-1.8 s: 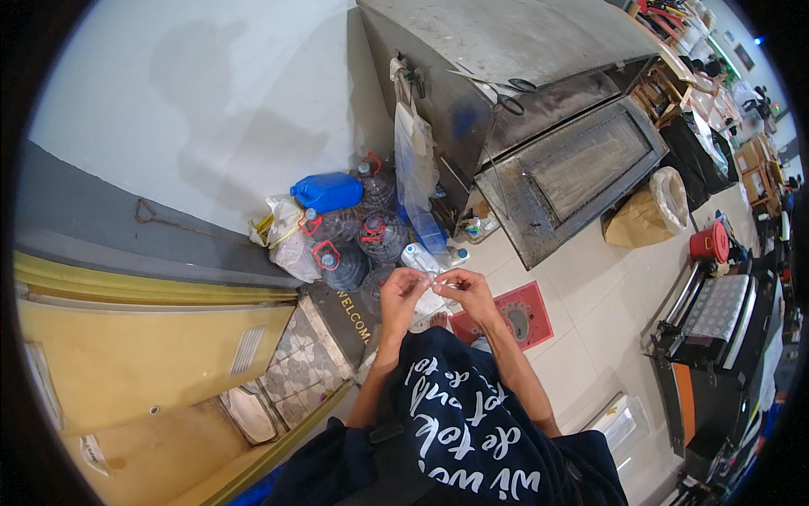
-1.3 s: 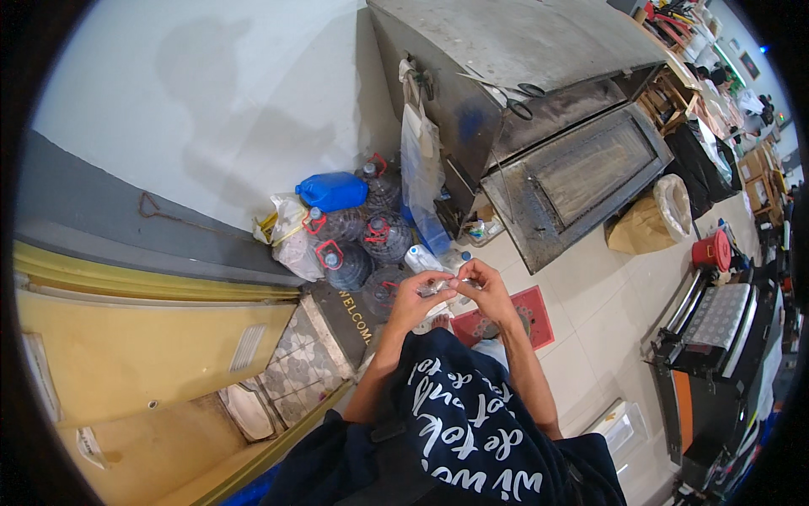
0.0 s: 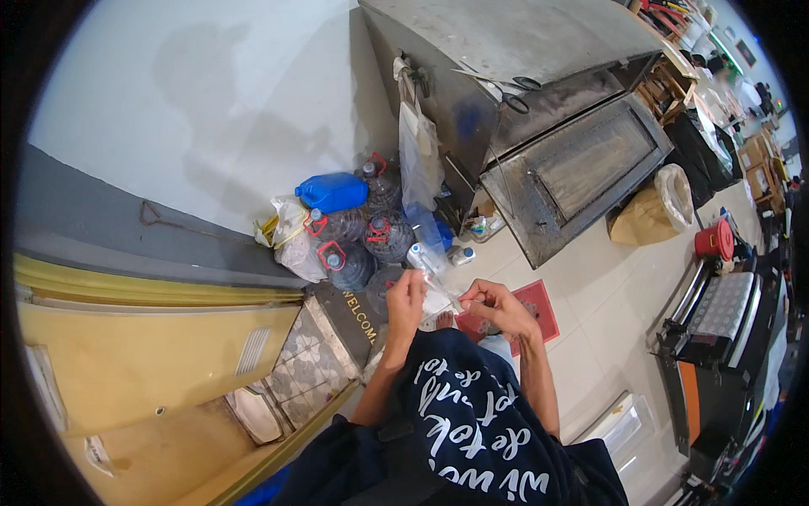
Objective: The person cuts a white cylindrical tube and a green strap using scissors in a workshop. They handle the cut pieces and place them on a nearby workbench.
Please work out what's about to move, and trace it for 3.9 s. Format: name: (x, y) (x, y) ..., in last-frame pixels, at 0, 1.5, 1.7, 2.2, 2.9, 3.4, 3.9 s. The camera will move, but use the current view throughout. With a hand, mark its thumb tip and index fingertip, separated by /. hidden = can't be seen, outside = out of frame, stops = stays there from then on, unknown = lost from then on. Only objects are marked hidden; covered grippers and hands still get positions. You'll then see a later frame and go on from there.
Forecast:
clear plastic tube bag: (439, 290) (434, 287) (431, 290) (434, 291) (483, 316) (455, 283) (442, 273)
left hand: (419, 272)/(424, 278) (416, 276)/(421, 270) (405, 271)/(412, 269) (426, 285)/(424, 278) (456, 284)/(457, 306) (467, 280)/(454, 272) (463, 314)/(444, 284)
right hand: (466, 305)/(465, 301) (449, 295)/(457, 310) (448, 302)/(458, 313) (453, 301)/(458, 315) (657, 449)/(643, 452) (584, 357)/(598, 350) (432, 254)/(434, 246)

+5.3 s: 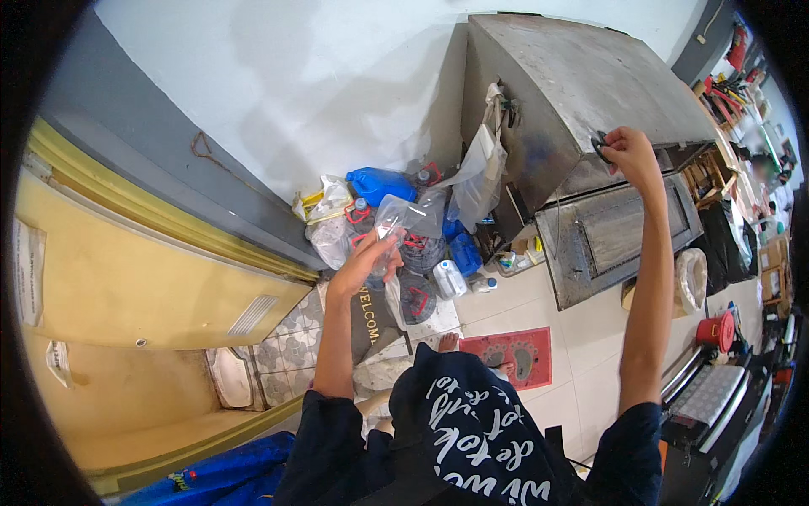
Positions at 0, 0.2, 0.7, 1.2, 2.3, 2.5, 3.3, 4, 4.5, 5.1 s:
clear plastic tube bag: (393, 253) (396, 249) (420, 250) (410, 261) (416, 288) (412, 290) (437, 289) (459, 264) (594, 341) (672, 390)
black-handled scissors: (600, 147) (528, 201) (539, 130) (443, 299) (449, 293) (449, 290) (471, 296) (521, 321) (493, 467) (601, 394)
left hand: (385, 231)/(403, 237) (395, 226)/(409, 237) (419, 249)/(425, 254) (414, 228)/(421, 245) (431, 253)/(429, 273) (433, 256)/(430, 276) (459, 278)/(466, 272) (472, 207)/(467, 186) (578, 355)/(563, 361) (665, 398)/(656, 404)
right hand: (599, 150)/(606, 146) (503, 197)/(513, 196) (514, 146)/(545, 144) (443, 312)/(436, 303) (447, 308)/(445, 300) (449, 305)/(448, 299) (461, 313)/(476, 316) (516, 331)/(529, 318) (493, 462)/(493, 469) (600, 401)/(595, 409)

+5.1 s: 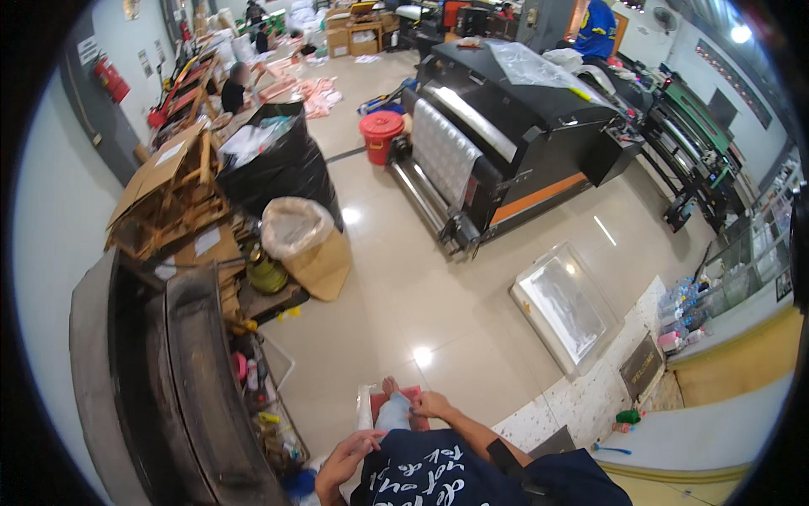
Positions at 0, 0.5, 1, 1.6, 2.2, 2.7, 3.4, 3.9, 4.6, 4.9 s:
clear plastic tube bag: (365, 410) (395, 274) (386, 169) (381, 108) (418, 59) (429, 71) (430, 77) (431, 102) (487, 229) (514, 297)
black-handled scissors: (407, 400) (399, 264) (414, 169) (495, 61) (489, 55) (489, 55) (489, 55) (489, 55) hidden hidden
left hand: (369, 438)/(379, 442) (409, 274)/(406, 274) (395, 167)/(394, 170) (384, 108)/(382, 107) (412, 71)/(410, 76) (426, 77)/(428, 75) (426, 79)/(425, 82) (430, 99)/(432, 103) (480, 222)/(486, 222) (507, 282)/(514, 284)
right hand: (411, 411)/(423, 409) (400, 266)/(405, 273) (415, 162)/(419, 161) (482, 53)/(484, 54) (424, 50)/(426, 46) (432, 68)/(436, 72) (433, 78)/(436, 75) (435, 99)/(429, 107) (485, 245)/(484, 242) (506, 309)/(510, 309)

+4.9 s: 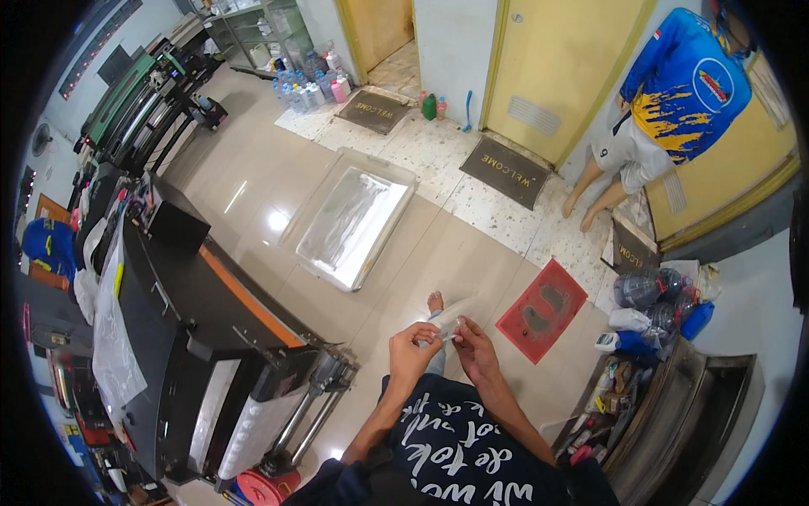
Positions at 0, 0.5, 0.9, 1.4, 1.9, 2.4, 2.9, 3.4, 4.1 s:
clear plastic tube bag: (447, 323) (472, 183) (470, 93) (414, 52) (356, 29) (299, 35) (231, 53) (185, 90) (152, 136)
left hand: (438, 340)/(434, 330) (471, 185)/(471, 163) (469, 92)/(464, 84) (412, 52)/(413, 57) (357, 30)/(358, 33) (298, 38)/(299, 39) (231, 52)/(230, 55) (184, 88)/(182, 89) (152, 138)/(151, 140)
right hand: (466, 324)/(459, 318) (475, 176)/(473, 173) (471, 92)/(471, 95) (415, 46)/(416, 49) (358, 24)/(358, 24) (299, 32)/(297, 34) (233, 51)/(232, 54) (187, 89)/(187, 91) (154, 134)/(152, 134)

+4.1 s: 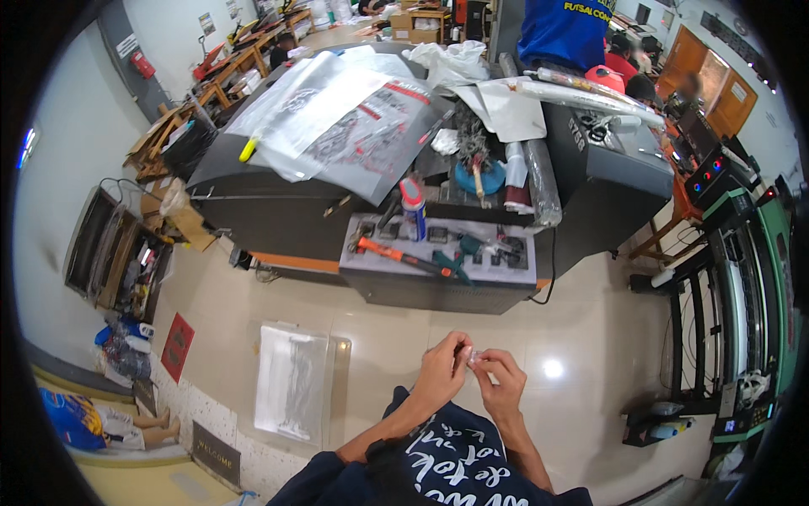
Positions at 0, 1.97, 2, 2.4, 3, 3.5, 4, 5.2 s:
clear plastic tube bag: (473, 358) hidden hidden hidden (566, 313) (491, 311) (435, 293) (438, 283)
dark green strap: (456, 257) (456, 257) (456, 257) (456, 257) (456, 257) (456, 257) (456, 260) (488, 134)
left hand: (466, 353)/(467, 346) (509, 267)/(518, 274) (512, 271)/(520, 278) (548, 277)/(550, 288) (584, 282)/(582, 292) (462, 307)/(474, 309) (395, 281)/(412, 285) (460, 288)/(446, 273)
right hand: (473, 365)/(479, 363) (525, 247)/(521, 248) (529, 248)/(524, 248) (576, 260)/(569, 248) (552, 346)/(547, 328) (502, 292)/(499, 274) (475, 285)/(474, 276) outside

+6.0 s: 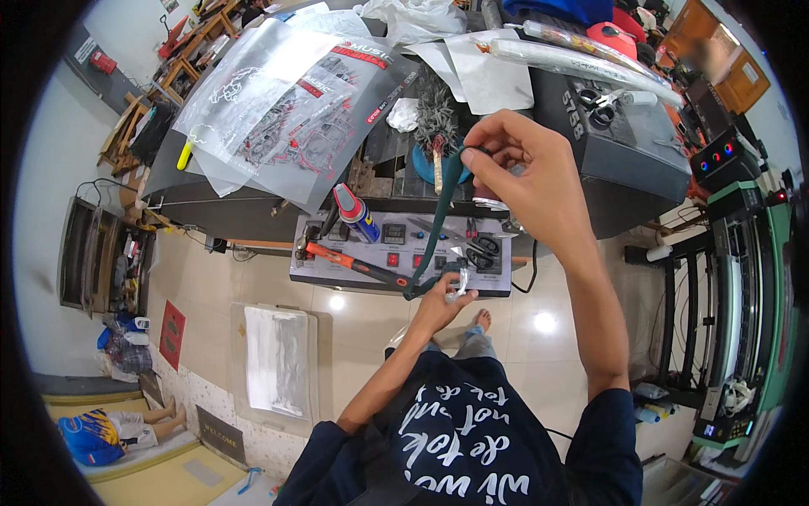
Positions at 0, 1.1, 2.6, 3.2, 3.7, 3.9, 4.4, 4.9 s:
clear plastic tube bag: (455, 291) (455, 301) (386, 332) (378, 343) (383, 343) (378, 350) (385, 344) (369, 338)
dark green strap: (436, 228) (433, 288) (428, 286) (421, 289) (422, 289) (420, 291) stops
left hand: (474, 301)/(458, 281) (437, 335)/(421, 300) (387, 339)/(389, 337) (385, 345)/(383, 338) (387, 345)/(385, 338) (387, 349)/(388, 343) (378, 345)/(378, 337) (367, 346)/(366, 338)
right hand: (467, 160)/(471, 152) (450, 316)/(455, 308) (400, 334)/(399, 331) (391, 340)/(389, 330) (396, 332)/(396, 329) (394, 339)/(394, 334) (397, 337)/(389, 338) (389, 332)/(380, 332)

